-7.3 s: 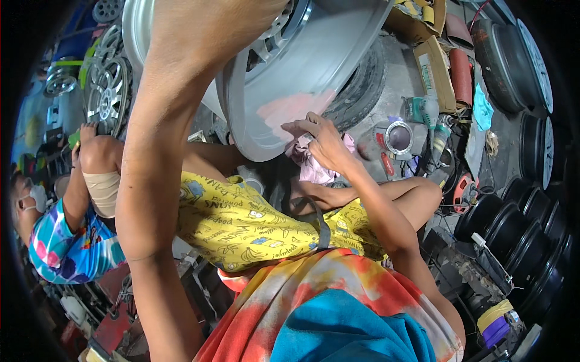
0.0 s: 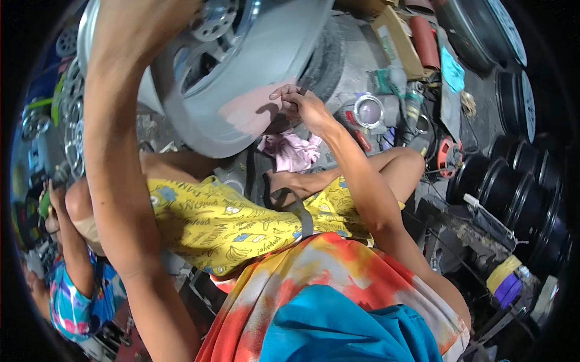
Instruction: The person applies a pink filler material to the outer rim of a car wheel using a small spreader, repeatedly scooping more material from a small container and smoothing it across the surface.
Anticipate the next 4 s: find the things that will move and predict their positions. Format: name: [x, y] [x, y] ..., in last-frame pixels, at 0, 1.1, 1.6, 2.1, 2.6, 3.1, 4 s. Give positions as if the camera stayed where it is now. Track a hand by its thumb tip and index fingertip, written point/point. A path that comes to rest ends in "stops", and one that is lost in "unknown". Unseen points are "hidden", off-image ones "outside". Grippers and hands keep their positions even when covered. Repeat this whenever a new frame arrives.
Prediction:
gray alloy wheel with pink filler patch: hidden hidden hidden [198, 16] [180, 17] [195, 12] [228, 5]
small metal filler spreader: [300, 91] [271, 95] [269, 85] [341, 67] [338, 73] [339, 96] [342, 52]
right hand: [285, 95]/[273, 95] [274, 97]/[268, 94] [259, 94]/[248, 95] [348, 68]/[344, 59] [341, 77]/[340, 64] [335, 98]/[332, 96] [360, 63]/[352, 44]

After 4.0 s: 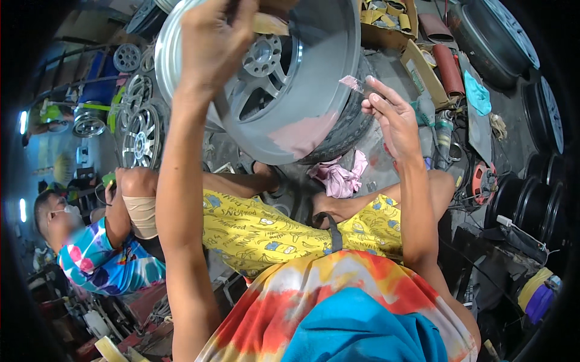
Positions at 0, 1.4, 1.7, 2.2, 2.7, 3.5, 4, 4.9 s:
gray alloy wheel with pink filler patch: [261, 59] [269, 68] [276, 66] [233, 60] stops
small metal filler spreader: [359, 87] [357, 85] [374, 111] [329, 114] [326, 129] [341, 126] [325, 135] [337, 118]
yellow-brown filler mixing card: [270, 18] [338, 54] [281, 14] [143, 28] [139, 29] [145, 23] stops
left hand: outside [331, 31]/[330, 31] [264, 8]/outside [137, 16]/[138, 17] [133, 19]/[132, 21] [138, 15]/[136, 15] stops
right hand: [374, 95]/[367, 79] [377, 108]/[375, 91] [387, 117]/[383, 116] [335, 121]/[336, 118] [329, 134]/[329, 124] [335, 119]/[330, 111] [331, 132]/[318, 111] [343, 119]/[330, 96]

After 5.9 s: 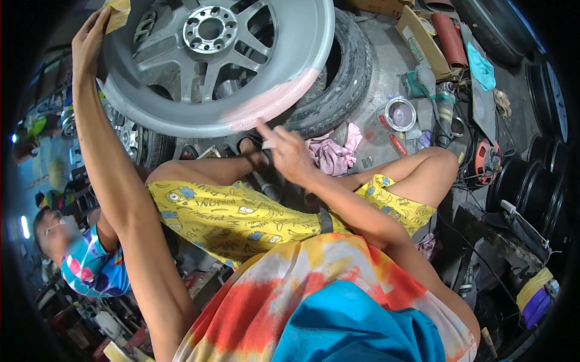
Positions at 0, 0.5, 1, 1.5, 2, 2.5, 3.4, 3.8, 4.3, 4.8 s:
small metal filler spreader: [269, 145] [312, 106] [286, 128] [268, 140] [255, 138] [278, 118] [318, 90] [260, 141] [280, 140] [259, 156]
yellow-brown filler mixing card: [117, 14] [121, 15] [123, 18] [126, 18] [124, 20] [124, 19] [129, 18] [128, 16] [132, 12] [129, 4]
left hand: [104, 10]/[105, 10] [108, 8]/[110, 6] [113, 1]/[119, 1] outside outside outside outside outside outside outside
right hand: [274, 143]/[258, 119] [320, 105]/[305, 83] [293, 129]/[282, 101] [277, 141]/[260, 114] [263, 139]/[247, 116] [286, 119]/[275, 106] [327, 92]/[313, 75] [268, 140]/[253, 112] [292, 138]/[278, 111] [268, 148]/[251, 126]

